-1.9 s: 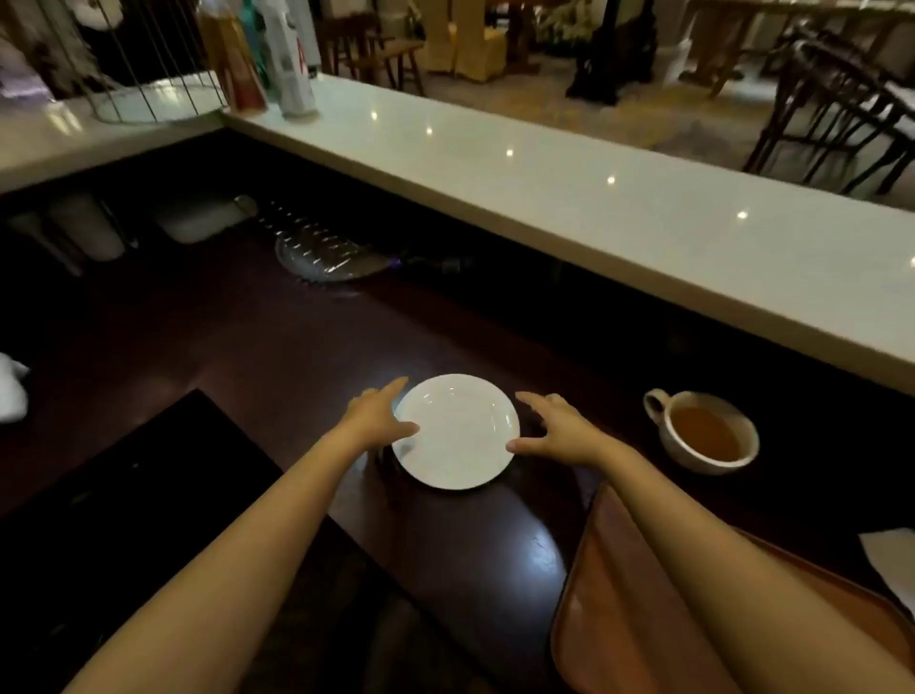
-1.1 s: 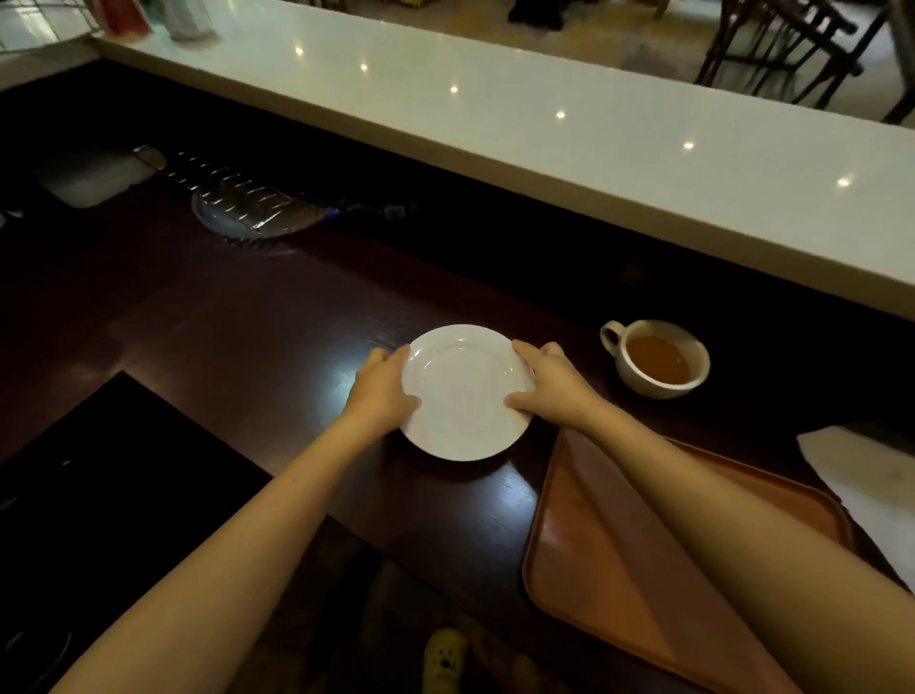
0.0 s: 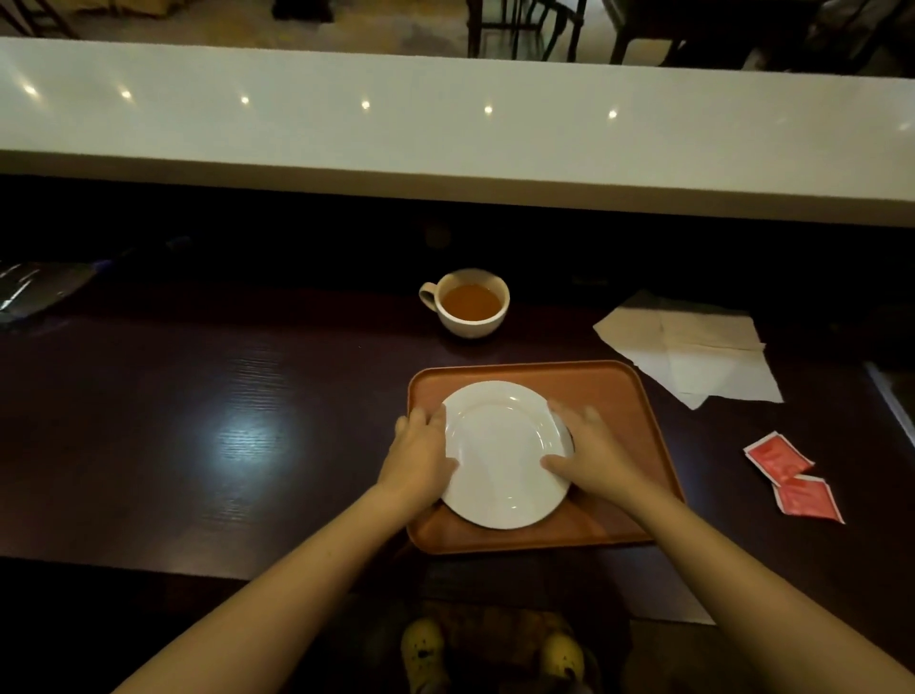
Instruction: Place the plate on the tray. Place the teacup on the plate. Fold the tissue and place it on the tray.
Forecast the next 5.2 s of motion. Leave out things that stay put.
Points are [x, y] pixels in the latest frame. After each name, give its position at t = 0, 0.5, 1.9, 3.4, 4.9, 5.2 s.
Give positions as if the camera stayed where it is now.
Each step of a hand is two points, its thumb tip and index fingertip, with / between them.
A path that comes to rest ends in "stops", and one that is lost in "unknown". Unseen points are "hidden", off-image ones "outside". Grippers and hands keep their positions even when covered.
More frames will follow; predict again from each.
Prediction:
white teacup with tea: [470, 303] [470, 303] [505, 412] [513, 432] stops
white paper tissue: [718, 353] [718, 353] [718, 353] [726, 348] [724, 342] [744, 327]
left hand: [454, 453]/[439, 397] [441, 339]/[414, 265] [508, 461]/[480, 380] [736, 390]/[730, 350] [730, 349]/[717, 345] [727, 321]/[724, 321]
right hand: [541, 459]/[548, 398] [484, 346]/[518, 281] [522, 457]/[516, 365] [755, 404]/[747, 376] [759, 365]/[752, 357] [769, 316]/[768, 309]

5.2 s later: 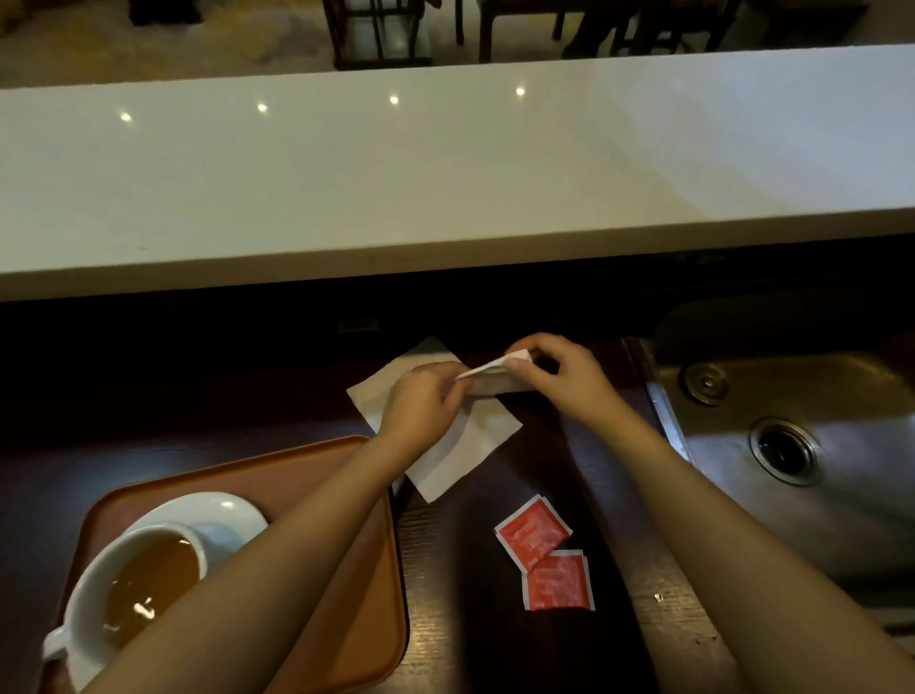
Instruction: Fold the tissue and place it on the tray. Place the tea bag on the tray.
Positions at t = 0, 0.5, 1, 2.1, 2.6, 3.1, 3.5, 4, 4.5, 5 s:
white paper tissue: [495, 375] [349, 481] [344, 521] [334, 508] [334, 508] [334, 508] [334, 508] hidden hidden hidden
white paper tissue: [446, 426] [446, 426] [446, 426] [429, 405] [428, 397] [440, 416] [359, 511] [335, 542] [335, 529] [335, 529]
left hand: [468, 374]/[474, 370] [328, 499]/[311, 463] [335, 557]/[309, 517] [423, 429]/[422, 395] [429, 428]/[432, 411] [400, 413]/[408, 392] [316, 558]/[310, 513] [331, 603]/[300, 544] [539, 614]/[525, 552] [541, 584]/[541, 525]
right hand: [509, 363]/[505, 356] [368, 422]/[364, 425] [349, 465]/[344, 438] [470, 412]/[456, 385] [462, 413]/[459, 370] [444, 378]/[437, 372] [352, 450]/[341, 437] [375, 450]/[367, 407] [560, 617]/[566, 543] [555, 577]/[549, 538]

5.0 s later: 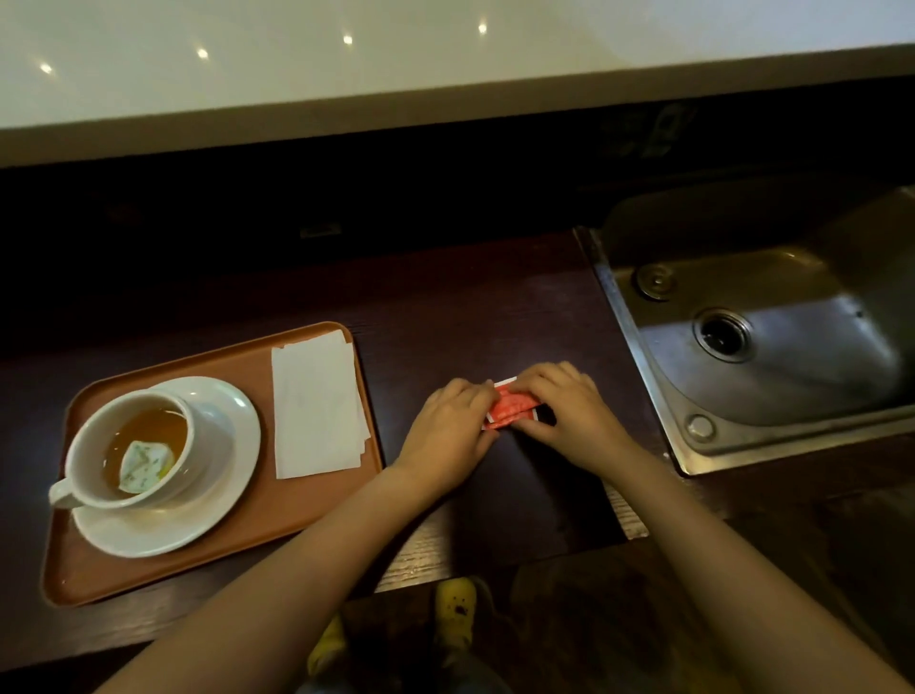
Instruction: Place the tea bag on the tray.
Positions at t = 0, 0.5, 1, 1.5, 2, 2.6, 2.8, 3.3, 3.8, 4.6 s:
red tea bag packets: [509, 406] [467, 381] [336, 402] [311, 481] [324, 482] [324, 482] [324, 482] [316, 489] [288, 493] [288, 493]
left hand: [499, 427]/[498, 382] [447, 372]/[455, 368] [315, 400]/[313, 374] [291, 479]/[284, 450] [291, 415]/[297, 379] [314, 408]/[305, 370] [277, 433]/[280, 392] [302, 495]/[286, 445] [127, 522]/[84, 477] [73, 479]/[68, 447]
right hand: [512, 420]/[505, 390] [482, 413]/[461, 334] [357, 425]/[330, 361] [319, 495]/[302, 443] [336, 403]/[326, 362] [333, 390]/[317, 353] [326, 393]/[313, 358] [343, 495]/[328, 451] [266, 463]/[262, 417] [132, 489]/[166, 399]

